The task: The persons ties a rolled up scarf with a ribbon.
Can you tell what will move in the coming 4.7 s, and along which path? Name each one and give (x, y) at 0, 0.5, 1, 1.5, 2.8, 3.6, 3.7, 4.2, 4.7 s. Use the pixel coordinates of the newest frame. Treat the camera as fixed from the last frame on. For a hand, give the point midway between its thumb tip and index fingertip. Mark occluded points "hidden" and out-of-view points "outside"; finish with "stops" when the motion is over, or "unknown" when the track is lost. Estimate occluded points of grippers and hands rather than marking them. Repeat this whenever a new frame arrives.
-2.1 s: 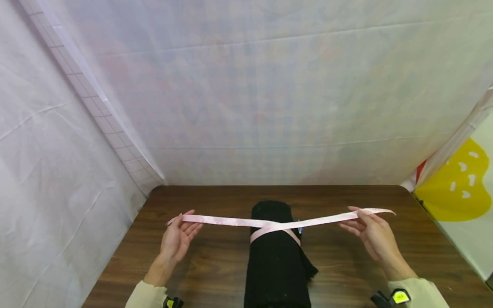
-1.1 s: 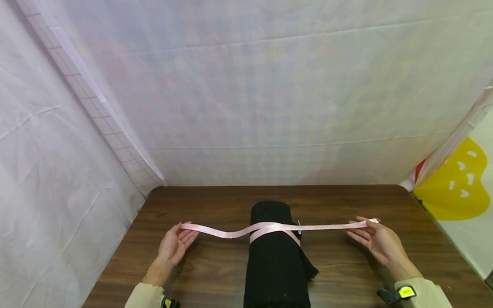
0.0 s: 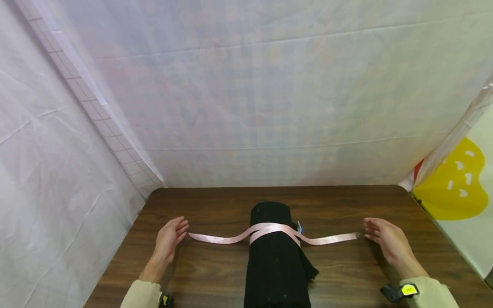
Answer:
left hand: (190, 217) (214, 211) (237, 208) (249, 212) (261, 226) (261, 226) (261, 226) (258, 228) (255, 233)
right hand: (370, 217) (341, 216) (309, 214) (300, 215) (296, 234) (291, 230) (289, 230) (293, 230) (299, 231)

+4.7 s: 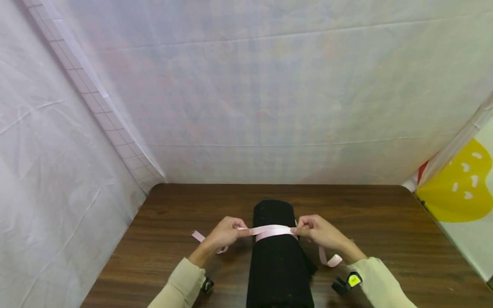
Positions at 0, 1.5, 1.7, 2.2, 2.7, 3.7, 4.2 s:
left hand: (257, 232) (257, 230) (258, 231) (257, 233) (257, 227) (260, 214) (258, 212)
right hand: (302, 230) (307, 231) (307, 231) (305, 232) (305, 229) (301, 219) (298, 214)

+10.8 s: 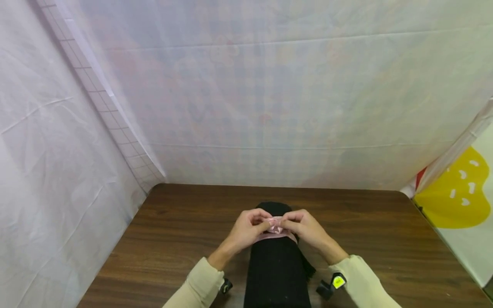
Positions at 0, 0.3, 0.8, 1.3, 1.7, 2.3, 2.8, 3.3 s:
right hand: (284, 223) (283, 222) (285, 222) (283, 227) (285, 222) (287, 216) (291, 210) (295, 208)

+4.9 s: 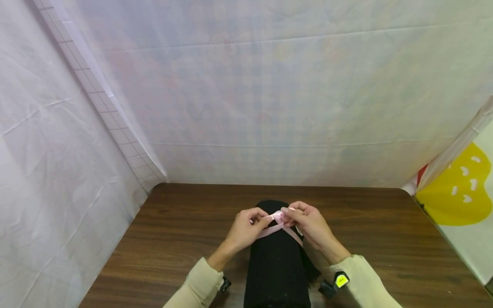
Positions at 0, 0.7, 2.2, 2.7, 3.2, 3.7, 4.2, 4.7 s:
right hand: (292, 208) (298, 208) (303, 204) (304, 206) (301, 207) (301, 210) (304, 216) (304, 223)

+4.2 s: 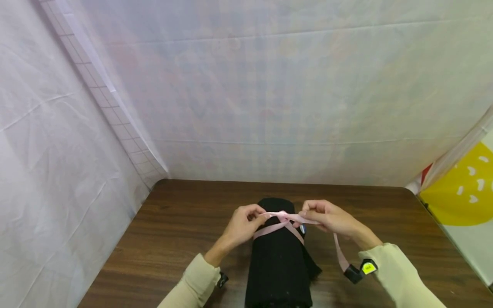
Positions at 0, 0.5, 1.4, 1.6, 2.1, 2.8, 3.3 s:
left hand: (275, 215) (271, 213) (261, 211) (259, 211) (255, 212) (250, 214) (246, 216)
right hand: (308, 215) (308, 222) (310, 216) (311, 216) (314, 216) (318, 218) (321, 220)

